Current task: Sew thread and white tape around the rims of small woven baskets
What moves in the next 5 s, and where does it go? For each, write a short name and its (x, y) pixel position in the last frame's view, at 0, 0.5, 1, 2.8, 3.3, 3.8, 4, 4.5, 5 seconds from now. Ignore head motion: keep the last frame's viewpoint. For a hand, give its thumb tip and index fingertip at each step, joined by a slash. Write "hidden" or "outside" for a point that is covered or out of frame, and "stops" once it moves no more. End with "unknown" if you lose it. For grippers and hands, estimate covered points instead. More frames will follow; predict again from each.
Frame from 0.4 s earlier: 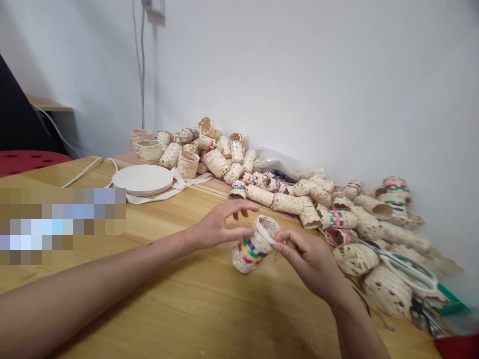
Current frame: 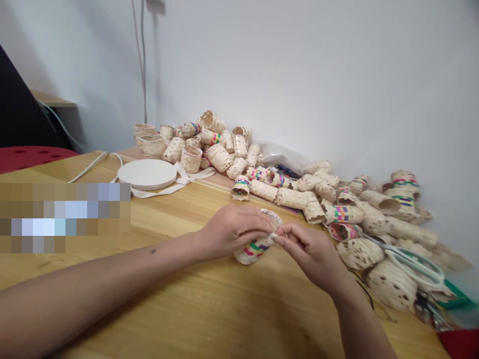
sewing needle with orange-brown thread: (275, 238) (271, 229) (276, 220) hidden hidden hidden (277, 211) (275, 226) (272, 228)
left hand: (270, 237)/(275, 239) (258, 224)/(263, 226) (259, 226)/(260, 228) (266, 232)/(266, 228) (267, 229)/(269, 227) (266, 230)/(270, 230) (261, 223)/(263, 228) (261, 220)/(262, 226) (263, 228)/(261, 235)
right hand: (275, 237)/(275, 242) (274, 231)/(268, 221) (280, 225)/(274, 216) unknown

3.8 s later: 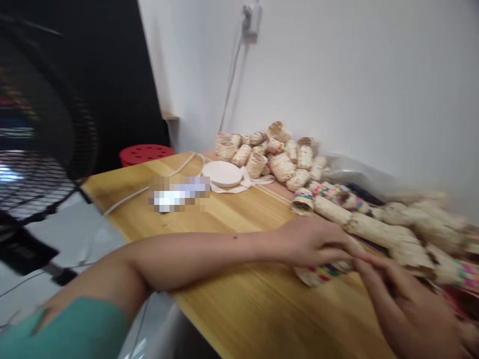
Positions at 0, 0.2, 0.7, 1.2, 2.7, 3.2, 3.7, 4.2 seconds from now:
small woven basket with coloured band and white-taped rim: (326, 271) (326, 263) (329, 261) (333, 266) (330, 268) (323, 263) stops
sewing needle with orange-brown thread: hidden (373, 243) (368, 260) (362, 261) (361, 255) (349, 253) (362, 259) (367, 268)
left hand: (356, 261)/(358, 262) (348, 250)/(349, 257) (348, 246)/(346, 253) (354, 257)/(348, 264) (354, 260)/(347, 269) (345, 248)/(346, 255) (342, 241)/(344, 249) (344, 243)/(346, 250)
right hand: (351, 265)/(350, 257) (391, 263)/(374, 243) (379, 264)/(366, 258) (378, 267)/(359, 258) (371, 262)/(360, 259) (358, 260)/(349, 251) (406, 280)/(413, 286) (408, 269)/(402, 268)

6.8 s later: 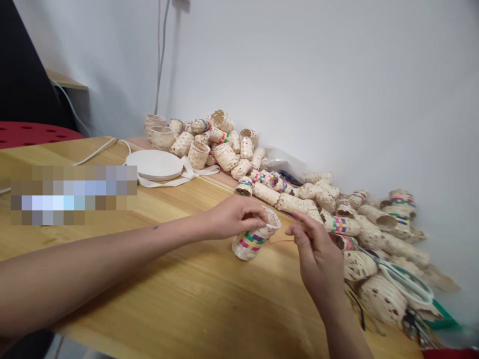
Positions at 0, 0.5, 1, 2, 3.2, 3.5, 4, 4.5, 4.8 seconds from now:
sewing needle with orange-brown thread: (286, 215) (276, 229) (275, 231) (277, 229) (267, 234) (275, 226) (271, 230) (269, 238) (264, 235)
left hand: (264, 224)/(268, 228) (266, 231)/(269, 236) (266, 232)/(269, 237) (268, 235)/(270, 243) (258, 216)/(264, 220) (262, 220)/(266, 225) (264, 226)/(276, 219) (259, 217)/(271, 218) (255, 213)/(268, 214)
right hand: (296, 228)/(290, 214) (289, 234)/(274, 228) (288, 235)/(273, 230) (284, 234)/(276, 230) (301, 239)/(299, 241) (278, 223)/(279, 222) (275, 228)/(273, 230) (273, 231)/(271, 232) (266, 234)/(264, 239)

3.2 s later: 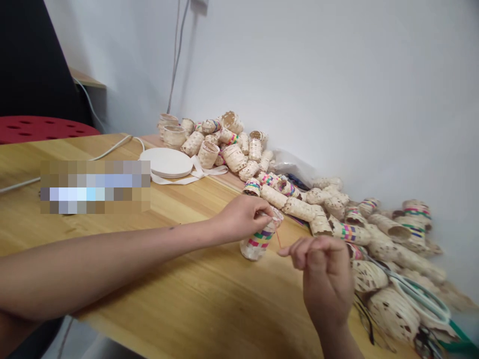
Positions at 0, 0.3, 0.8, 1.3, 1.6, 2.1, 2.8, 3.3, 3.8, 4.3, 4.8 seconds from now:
sewing needle with orange-brown thread: (278, 237) (284, 230) (280, 234) (279, 242) (273, 238) (270, 238) (296, 234) (302, 226) (286, 239) (285, 251) (284, 254)
left hand: (268, 219)/(274, 223) (271, 223)/(276, 228) (274, 229)/(285, 223) (269, 219)/(281, 222) (265, 215)/(278, 217) (265, 216)/(278, 217) (273, 221)/(275, 224) (278, 231)/(284, 235) (279, 230)/(284, 237) (276, 226)/(278, 227) (275, 223)/(274, 227)
right hand: (313, 245)/(312, 247) (289, 227)/(288, 225) (284, 232)/(282, 233) (283, 234)/(280, 236) (275, 237)/(273, 242) (271, 240)/(271, 251) (300, 236)/(299, 242) (308, 229)/(304, 232) (288, 240)/(282, 238) stops

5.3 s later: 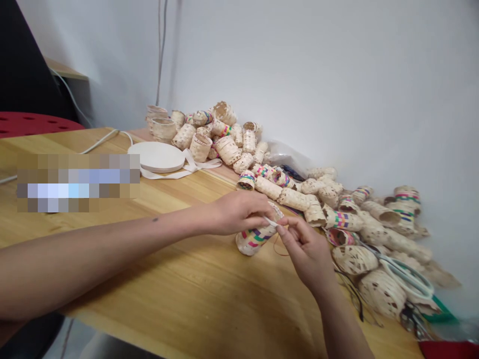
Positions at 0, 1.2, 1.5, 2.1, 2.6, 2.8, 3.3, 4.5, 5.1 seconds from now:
small woven basket with coloured band and white-taped rim: (256, 235) (254, 233) (255, 236) (258, 237) (257, 235) (258, 235) (258, 237) (261, 240) (262, 246)
sewing needle with orange-brown thread: (277, 242) (275, 241) (276, 243) (278, 237) (287, 231) (289, 230) (284, 232) (279, 236) (283, 234)
left hand: (269, 225)/(272, 227) (268, 214)/(275, 221) (268, 225)/(271, 227) (271, 222)/(281, 224) (273, 223)/(274, 226) (275, 225)/(277, 228) (275, 228)/(273, 232) (274, 236)/(272, 244) (275, 238)/(273, 243)
right hand: (280, 228)/(276, 228) (279, 227)/(276, 228) (279, 228)/(276, 229) (280, 226)/(277, 227) (301, 223)/(289, 212) (299, 222)/(297, 218) (293, 226)/(283, 225) (288, 234)/(278, 238) (292, 233)/(283, 236)

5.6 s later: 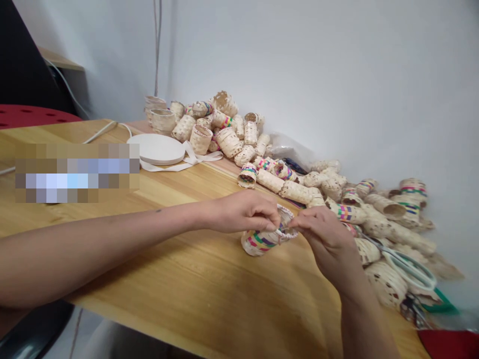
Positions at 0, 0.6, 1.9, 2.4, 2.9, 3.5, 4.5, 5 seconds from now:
small woven basket with coloured band and white-taped rim: (264, 237) (264, 237) (265, 237) (264, 237) (262, 237) (262, 235) (264, 194) (269, 198)
sewing needle with orange-brown thread: (287, 226) (287, 226) (286, 226) (285, 227) (279, 225) (283, 220) (274, 219) (274, 215)
left hand: (277, 230)/(275, 236) (278, 230)/(275, 235) (277, 229)/(276, 236) (277, 229)/(275, 235) (277, 228)/(273, 234) (275, 224)/(277, 229) (269, 199)/(267, 203) (273, 208)/(271, 213)
right hand: (298, 224)/(288, 227) (297, 224)/(288, 227) (297, 224)/(287, 228) (295, 225)/(285, 230) (287, 222)/(278, 230) (284, 219)/(284, 217) (298, 211)/(296, 210) (276, 213)/(275, 217)

